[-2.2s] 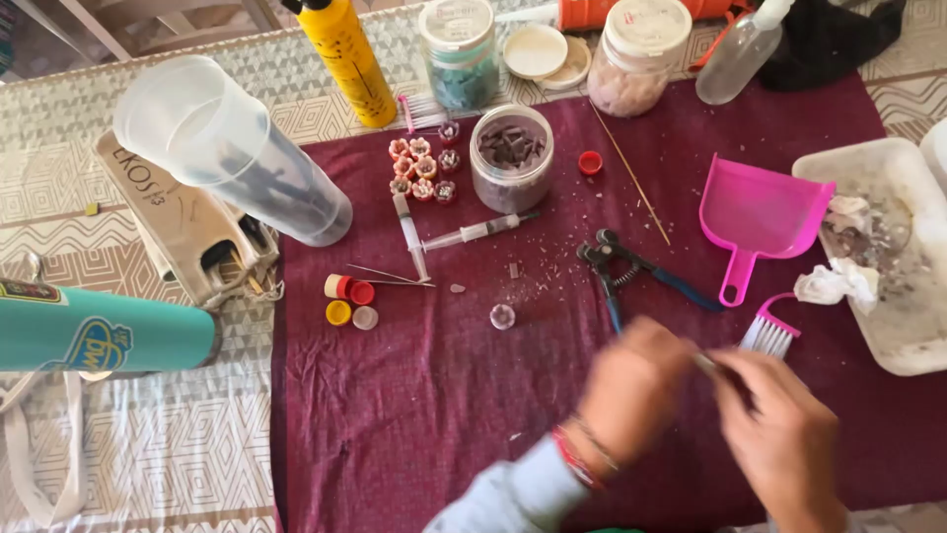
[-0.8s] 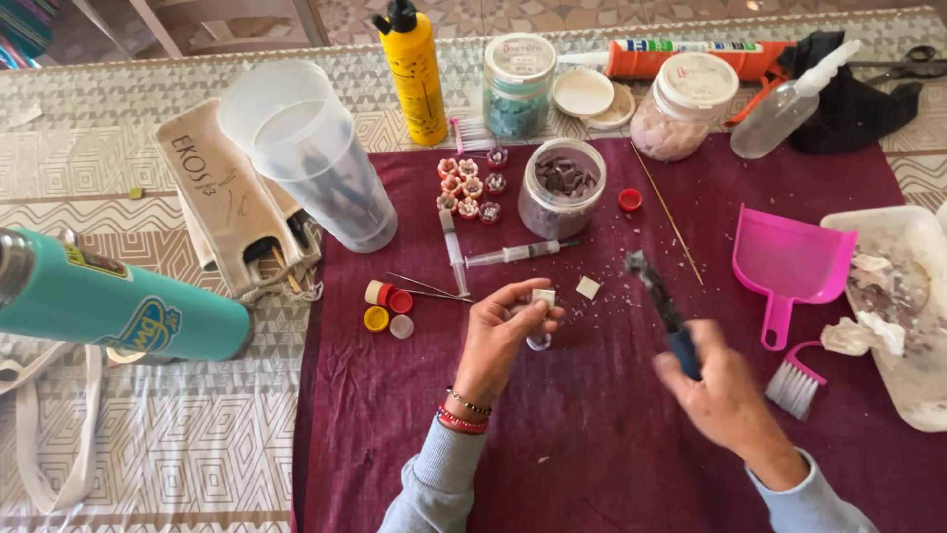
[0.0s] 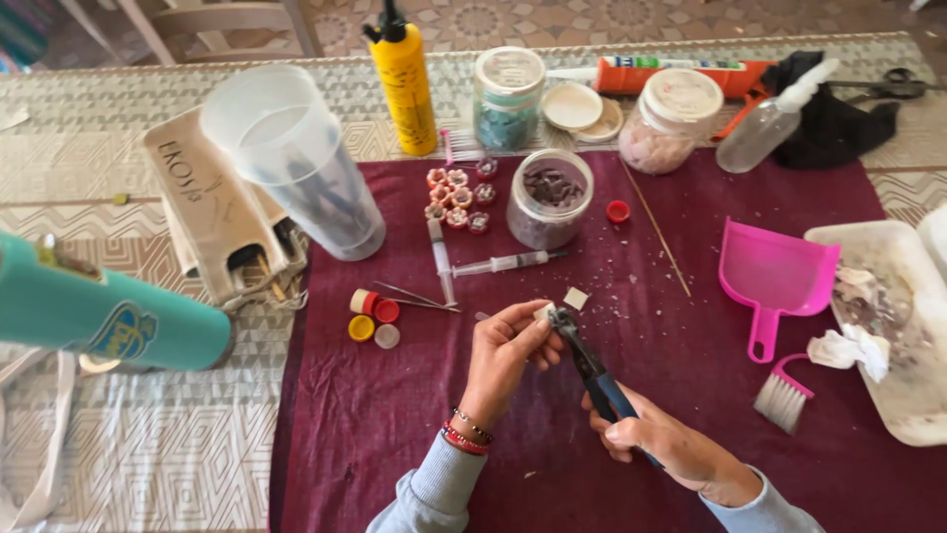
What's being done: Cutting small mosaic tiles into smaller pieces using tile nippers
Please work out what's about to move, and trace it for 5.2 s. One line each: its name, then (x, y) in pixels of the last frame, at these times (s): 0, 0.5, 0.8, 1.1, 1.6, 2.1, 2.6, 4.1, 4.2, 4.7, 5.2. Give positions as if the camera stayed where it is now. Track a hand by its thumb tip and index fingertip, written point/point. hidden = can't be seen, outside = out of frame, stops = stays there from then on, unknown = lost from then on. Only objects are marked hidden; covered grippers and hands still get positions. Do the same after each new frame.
blue-handled tile nippers: (595, 376) (598, 383) (600, 387) (604, 392) (602, 395) (624, 374) (625, 385) (627, 392) (624, 394) (616, 398) (612, 398)
small white mosaic tile: (545, 312) (547, 323) (549, 325) (553, 328) (554, 331) (557, 321) (563, 319) (567, 340) stops
left hand: (547, 319)/(554, 306) (552, 326)/(561, 315) (554, 330)/(563, 319) (557, 333)/(566, 321) (560, 335)/(568, 323) (564, 330)/(557, 327) (559, 327)/(568, 311) (568, 340)/(569, 336) (565, 337)/(566, 335) (567, 342)/(569, 340) (565, 342)/(576, 336)
right hand: (608, 434)/(583, 413) (613, 440)/(596, 427) (609, 447)/(595, 434) (614, 451)/(595, 436) (602, 460)/(603, 441) (640, 428)/(618, 425) (643, 447)/(605, 433) (642, 452)/(623, 441) (634, 454)/(619, 446) (634, 460)/(600, 444) (638, 467)/(597, 444)

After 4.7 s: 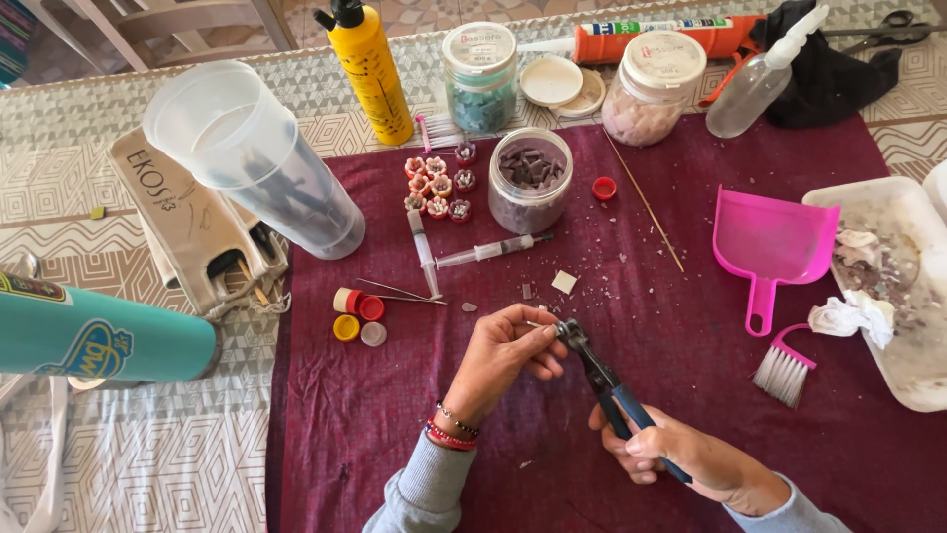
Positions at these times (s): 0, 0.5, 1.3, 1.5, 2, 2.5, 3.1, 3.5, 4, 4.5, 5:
right hand: (626, 445)/(593, 430) (631, 452)/(590, 430) (629, 459)/(600, 440) (629, 461)/(602, 443) (622, 456)/(605, 443) (614, 453)/(606, 443) (611, 456)/(606, 446) (610, 456)/(603, 445) (613, 457)/(607, 441) (609, 458)/(603, 443) (615, 460)/(594, 443)

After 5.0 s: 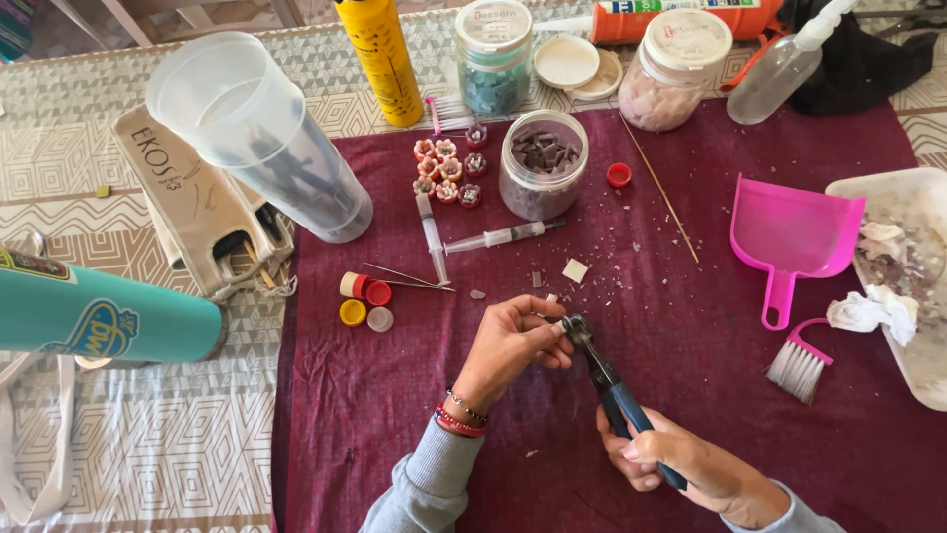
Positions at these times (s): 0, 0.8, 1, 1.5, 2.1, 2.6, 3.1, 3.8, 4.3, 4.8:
right hand: (624, 452)/(602, 434) (633, 456)/(589, 430) (633, 458)/(590, 432) (633, 460)/(595, 434) (620, 446)/(605, 434) (618, 446)/(603, 431) (634, 451)/(595, 426) (622, 445)/(605, 430) (609, 441)/(603, 427) (628, 442)/(603, 426)

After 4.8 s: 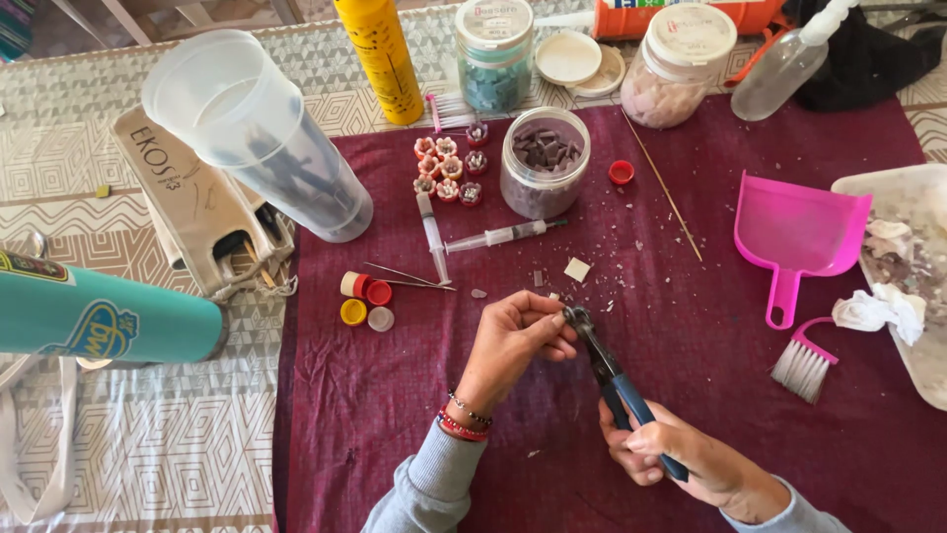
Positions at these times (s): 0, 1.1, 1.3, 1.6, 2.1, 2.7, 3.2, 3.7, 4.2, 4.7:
right hand: (630, 443)/(605, 426) (640, 452)/(611, 433) (635, 445)/(613, 432) (643, 465)/(611, 433) (638, 456)/(610, 433) (633, 459)/(605, 436) stops

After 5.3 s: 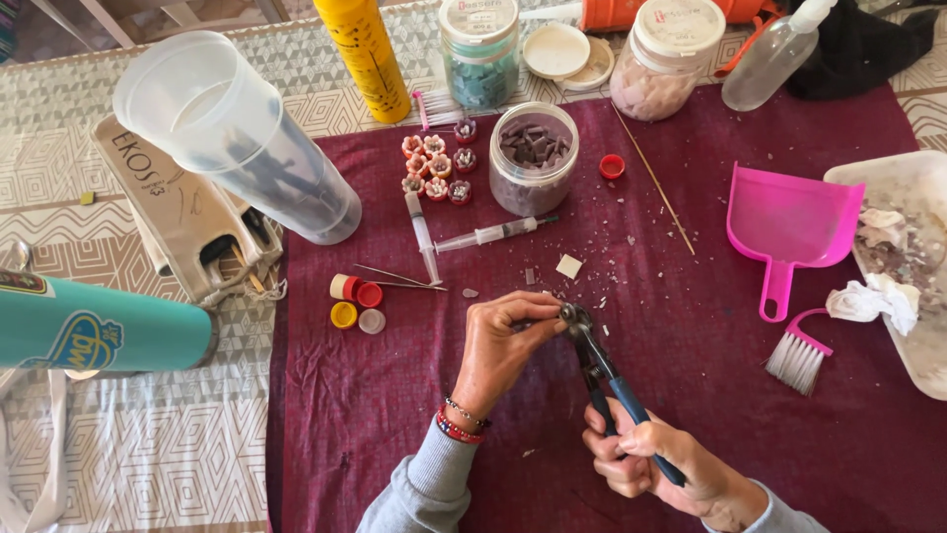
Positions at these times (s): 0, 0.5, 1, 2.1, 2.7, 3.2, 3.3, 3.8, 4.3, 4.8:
blue-handled tile nippers: (602, 373) (601, 372) (607, 371) (708, 346) (751, 346) (675, 383) (668, 382) (620, 377) (610, 382) (609, 383)
white rectangular tile piece: hidden hidden hidden hidden hidden (581, 293) (581, 295) (562, 320) (557, 324) (559, 328)
left hand: (566, 322)/(562, 317) (567, 321)/(564, 316) (563, 317)/(562, 311) (541, 303)/(544, 313) (552, 308)/(538, 304) (581, 301)/(581, 296) (586, 307)/(581, 282) (566, 325)/(564, 315) (563, 332)/(553, 319) (564, 331)/(554, 323)
right hand: (619, 444)/(602, 431) (623, 443)/(603, 431) (626, 442)/(605, 430) (712, 415)/(729, 347) (722, 410)/(707, 381) (675, 453)/(648, 426) (671, 454)/(637, 427) (626, 442)/(599, 422) (621, 448)/(590, 425) (621, 445)/(600, 433)

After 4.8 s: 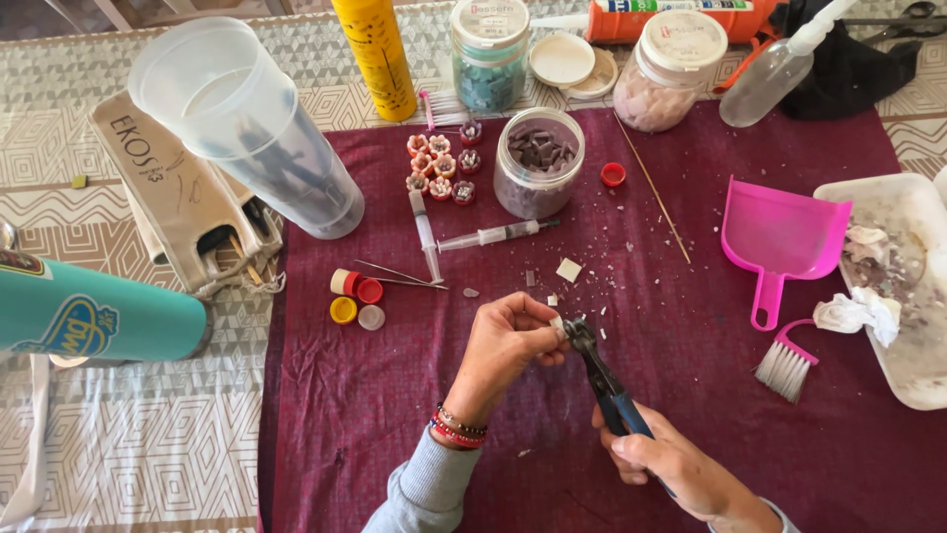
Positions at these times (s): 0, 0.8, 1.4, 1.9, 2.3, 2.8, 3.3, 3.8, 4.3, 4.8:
left hand: (564, 332)/(555, 324) (566, 335)/(571, 314) (570, 336)/(563, 327) (573, 338)/(565, 330) (570, 338)/(572, 316) (568, 337)/(562, 327) (569, 338)/(561, 328) (570, 336)/(565, 325) (572, 342)/(565, 329) (569, 343)/(575, 326)
right hand: (616, 445)/(595, 433) (617, 451)/(593, 434) (611, 452)/(593, 437) (607, 451)/(595, 438) (606, 447)/(593, 440) (619, 465)/(585, 438) (614, 458)/(600, 446) (616, 452)/(596, 437) (613, 458)/(589, 439) (605, 452)/(593, 439)

